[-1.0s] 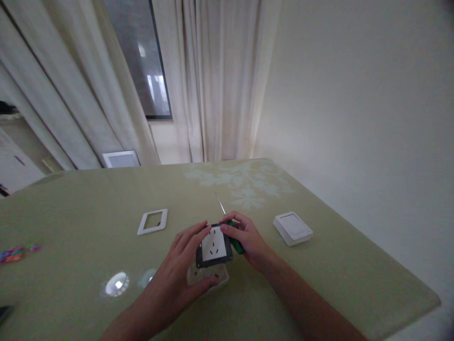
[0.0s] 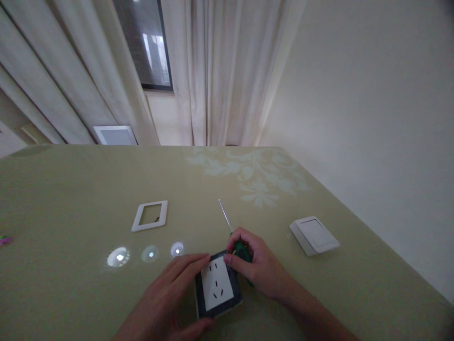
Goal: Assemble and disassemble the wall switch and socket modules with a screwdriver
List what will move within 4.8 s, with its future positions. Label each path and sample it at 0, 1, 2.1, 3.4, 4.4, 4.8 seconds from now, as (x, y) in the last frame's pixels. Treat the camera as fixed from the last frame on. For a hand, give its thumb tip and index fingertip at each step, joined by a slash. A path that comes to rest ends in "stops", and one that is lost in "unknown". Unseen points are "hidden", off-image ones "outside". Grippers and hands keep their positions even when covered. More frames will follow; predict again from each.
green-handled screwdriver: (237, 242) (235, 248) (231, 244) (239, 229) (241, 226) (242, 225)
small metal screw: (157, 219) (157, 219) hidden (198, 281) (200, 295) (199, 292)
left hand: (198, 311)/(212, 260) (204, 312)/(213, 259) (156, 215)/(161, 220) (190, 274)/(199, 281) (195, 292)/(200, 297) (195, 291)/(201, 296)
right hand: (223, 259)/(228, 254) (230, 320)/(217, 256) (228, 318)/(215, 254) (229, 253)/(227, 240) (233, 248)/(230, 237) (233, 248)/(230, 237)

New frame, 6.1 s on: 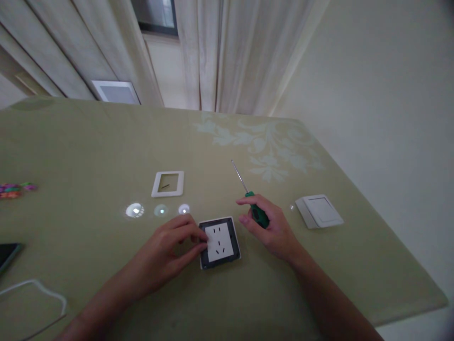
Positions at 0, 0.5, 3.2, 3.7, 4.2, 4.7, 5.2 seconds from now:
green-handled screwdriver: (250, 197) (267, 187) (209, 228) (208, 232) (217, 222) (220, 232) (209, 230)
left hand: (202, 242)/(206, 244) (209, 262)/(216, 220) unknown
right hand: (241, 216)/(237, 205) (261, 193)/(273, 174) (208, 248)/(186, 214) (198, 245)/(184, 200) (205, 234)/(196, 197) (205, 235)/(201, 206) (207, 240)/(192, 202)

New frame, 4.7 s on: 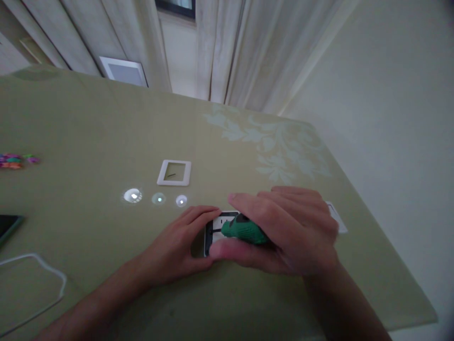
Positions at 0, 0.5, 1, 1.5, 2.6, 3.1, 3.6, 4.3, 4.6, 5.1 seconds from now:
green-handled screwdriver: (240, 229) (230, 225) (235, 226) (247, 224) (243, 218) (231, 218) (226, 229) (275, 192) (282, 183) (282, 187)
grey and white socket module: (220, 232) (220, 236) (222, 235) (224, 234) (223, 234) (223, 234) (224, 233) (225, 256) stops
small metal screw: (171, 175) (171, 175) (171, 175) (171, 175) (171, 175) (171, 175) (171, 175) (219, 243) (245, 278) outside
right hand: (222, 231)/(220, 199) (227, 236)/(213, 195) (227, 249)/(212, 202) (233, 221)/(226, 192) (226, 225)/(229, 199) (224, 236)/(218, 197) (225, 236)/(202, 197) (307, 181)/(298, 187) (308, 184)/(301, 186) (307, 184)/(302, 188)

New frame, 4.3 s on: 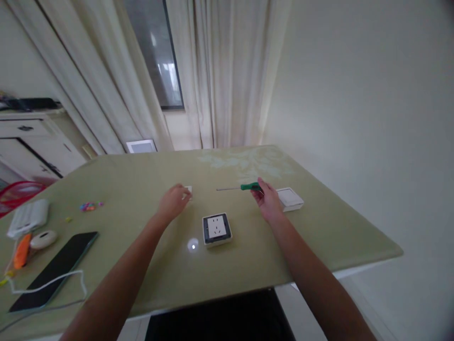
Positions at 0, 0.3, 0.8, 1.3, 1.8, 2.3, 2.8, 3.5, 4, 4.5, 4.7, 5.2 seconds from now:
green-handled screwdriver: (245, 188) (250, 183) (251, 185) (252, 185) (252, 185) (252, 184) (263, 205) (237, 205) (231, 205) (229, 211) (218, 212) (216, 211)
small metal screw: (197, 202) (206, 207) (223, 217) (225, 219) (227, 224) (228, 223) hidden hidden hidden hidden hidden hidden
left hand: (195, 198)/(192, 198) (184, 192)/(181, 189) (221, 218)/(224, 223) (222, 219)/(225, 223) (226, 223)/(221, 226) (229, 223)/(224, 221) (226, 218)/(228, 219) (226, 219)/(231, 221) (227, 219)/(230, 221) (228, 218)/(229, 222) (229, 219)/(228, 223) (225, 218)/(227, 226)
right hand: (258, 175)/(256, 180) (265, 178)/(263, 181) (265, 179)/(263, 182) (265, 178)/(264, 181) (266, 178)/(264, 182) (268, 178)/(265, 182) (272, 178)/(269, 188) (235, 180)/(239, 190) (226, 184)/(231, 191) (221, 197)/(217, 189) (221, 205)/(210, 192) (215, 205)/(206, 188)

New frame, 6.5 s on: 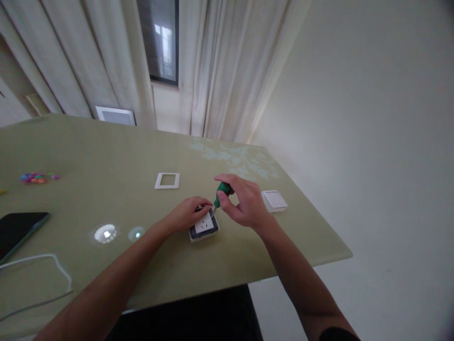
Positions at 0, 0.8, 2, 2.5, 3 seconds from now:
green-handled screwdriver: (220, 198) (223, 190) (220, 174) (226, 193) (219, 189)
right hand: (217, 192)/(215, 184) (233, 195)/(213, 188) (219, 180)/(210, 171) (219, 193)/(227, 197) (221, 190)/(217, 192)

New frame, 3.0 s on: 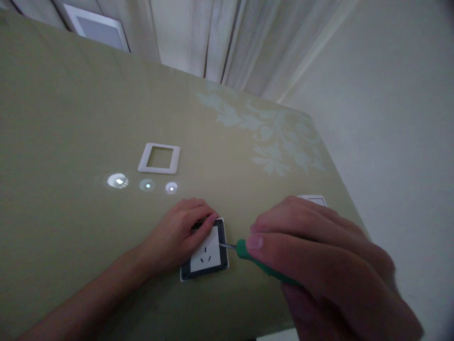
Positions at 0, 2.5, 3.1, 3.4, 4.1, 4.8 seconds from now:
green-handled screwdriver: (254, 254) (249, 257) (259, 241) (256, 218) (260, 226) (263, 231)
grey and white socket module: (205, 250) (205, 247) (206, 247) (203, 229) stops
left hand: (216, 216)/(214, 229) (205, 218)/(198, 235) (222, 289)/(231, 230) (217, 249)/(222, 210) (214, 245)/(227, 211) (213, 243)/(225, 212)
right hand: (260, 267)/(245, 256) (255, 326)/(231, 248) (241, 268)/(244, 206) (247, 236)/(256, 175) (257, 236)/(258, 197) (271, 244)/(251, 204)

